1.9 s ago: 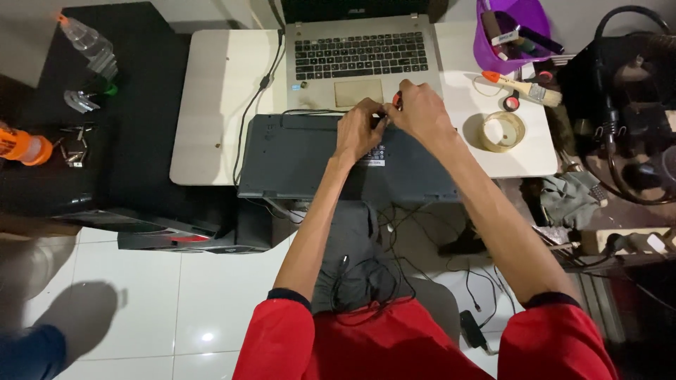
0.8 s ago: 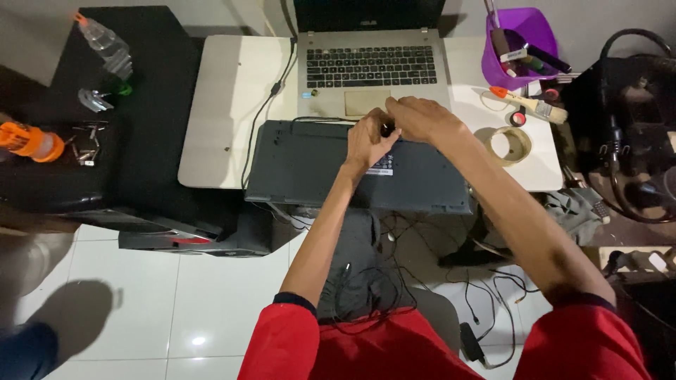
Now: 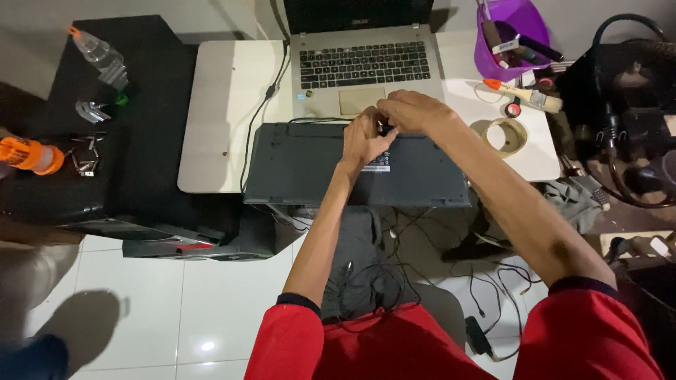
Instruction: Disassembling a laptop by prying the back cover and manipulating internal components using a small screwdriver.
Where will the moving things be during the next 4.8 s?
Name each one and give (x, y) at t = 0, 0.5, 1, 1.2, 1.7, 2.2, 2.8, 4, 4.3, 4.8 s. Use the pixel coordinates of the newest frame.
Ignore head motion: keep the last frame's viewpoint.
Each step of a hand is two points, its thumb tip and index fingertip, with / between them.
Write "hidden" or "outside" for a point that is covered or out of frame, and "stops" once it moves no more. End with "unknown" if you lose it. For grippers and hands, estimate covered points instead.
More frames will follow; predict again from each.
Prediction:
right hand: (390, 122)/(389, 113) (396, 120)/(397, 115) (396, 119)/(396, 119) (393, 119)/(406, 117) (398, 118)/(406, 119) (397, 122)/(395, 120) (395, 119)/(398, 117) (405, 124)/(406, 118) stops

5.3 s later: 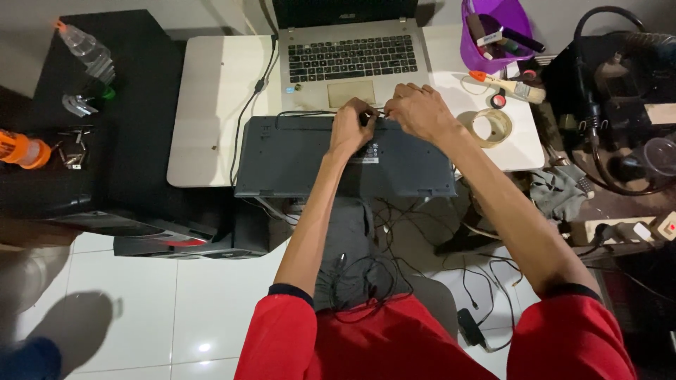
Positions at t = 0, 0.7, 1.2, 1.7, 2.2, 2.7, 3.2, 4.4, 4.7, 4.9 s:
right hand: (395, 113)/(392, 113) (387, 100)/(394, 105) (387, 100)/(394, 105) stops

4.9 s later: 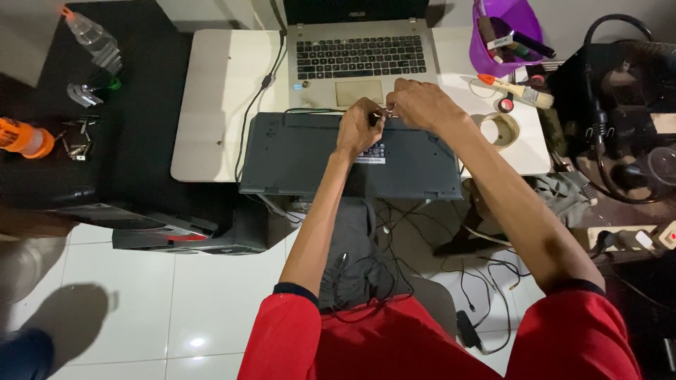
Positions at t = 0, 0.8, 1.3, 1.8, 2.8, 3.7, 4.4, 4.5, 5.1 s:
small red-handled tool: (391, 107) (391, 101) (401, 96) (400, 95) (403, 94) (404, 97) (412, 99) stops
right hand: (397, 107)/(397, 110) (391, 108)/(392, 102) (395, 111)/(394, 90) (394, 107)/(398, 97) (393, 104)/(398, 95) (396, 110)/(404, 78) (401, 110)/(421, 76) stops

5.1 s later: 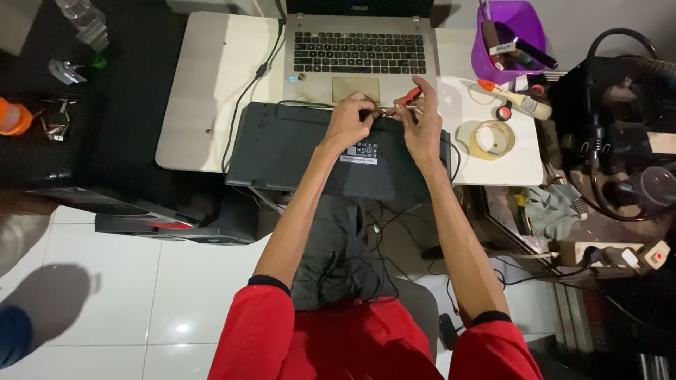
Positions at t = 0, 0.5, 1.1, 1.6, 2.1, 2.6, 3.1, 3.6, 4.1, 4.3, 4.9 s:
small red-handled tool: (410, 96) (409, 96) (408, 95) (409, 95) (412, 97) (417, 97) (422, 97) (426, 98) (414, 93) (396, 89) (342, 84)
black keyboard cable: (333, 106) (333, 106) (332, 105) (334, 104) (336, 106) (340, 107) (354, 108) (358, 107) (346, 106) (332, 105) (324, 103)
left hand: (374, 116)/(378, 111) (374, 117)/(378, 110) (373, 118)/(379, 110) (374, 119)/(379, 113) (380, 119)/(380, 113) (385, 115)/(384, 115) (511, 141)/(495, 99) (487, 121)/(493, 116) (315, 118)/(321, 108) (314, 118)/(318, 110) (315, 108)/(320, 106)
right hand: (399, 105)/(417, 74) (400, 105)/(416, 76) (399, 103)/(415, 76) (400, 101)/(416, 75) (403, 104)/(423, 81) (401, 108)/(428, 75) (402, 110)/(434, 75) (406, 104)/(438, 80) (396, 111)/(422, 72) (383, 107)/(399, 71) (338, 89)/(336, 68)

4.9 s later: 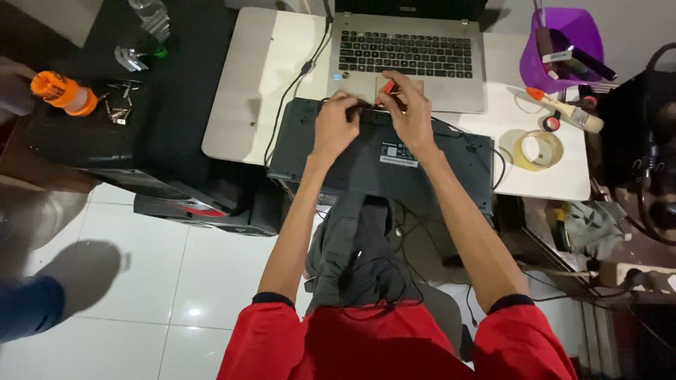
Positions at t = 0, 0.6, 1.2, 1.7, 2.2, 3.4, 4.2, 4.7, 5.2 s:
small red-handled tool: (388, 88) (373, 91) (378, 87) (380, 87) (374, 87) (368, 88) (377, 90) stops
right hand: (382, 92)/(383, 71) (361, 99)/(363, 80) (370, 95)/(370, 77) (369, 96)/(372, 81) (361, 97)/(371, 84) (357, 88)/(357, 70) (362, 93)/(363, 81) (365, 87)/(363, 78) (352, 89)/(351, 73)

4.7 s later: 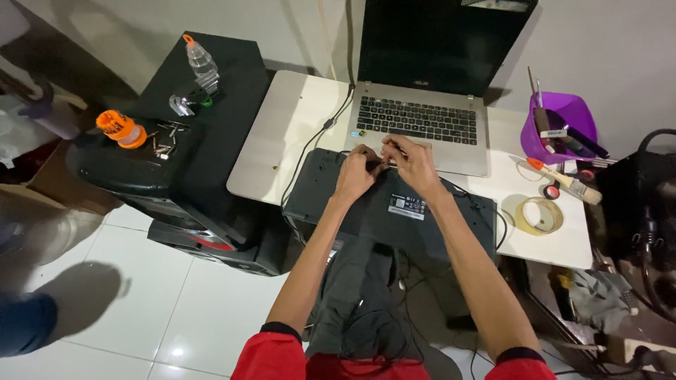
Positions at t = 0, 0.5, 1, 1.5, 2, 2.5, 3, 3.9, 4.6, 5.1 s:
right hand: (384, 145)/(382, 138) (372, 146)/(372, 133) (377, 146)/(372, 139) (394, 138)/(377, 138) (390, 138)/(377, 153) (388, 135)/(383, 155) (397, 136)/(393, 151) (388, 160)/(401, 163) (385, 158)/(397, 162) (394, 165)/(389, 140)

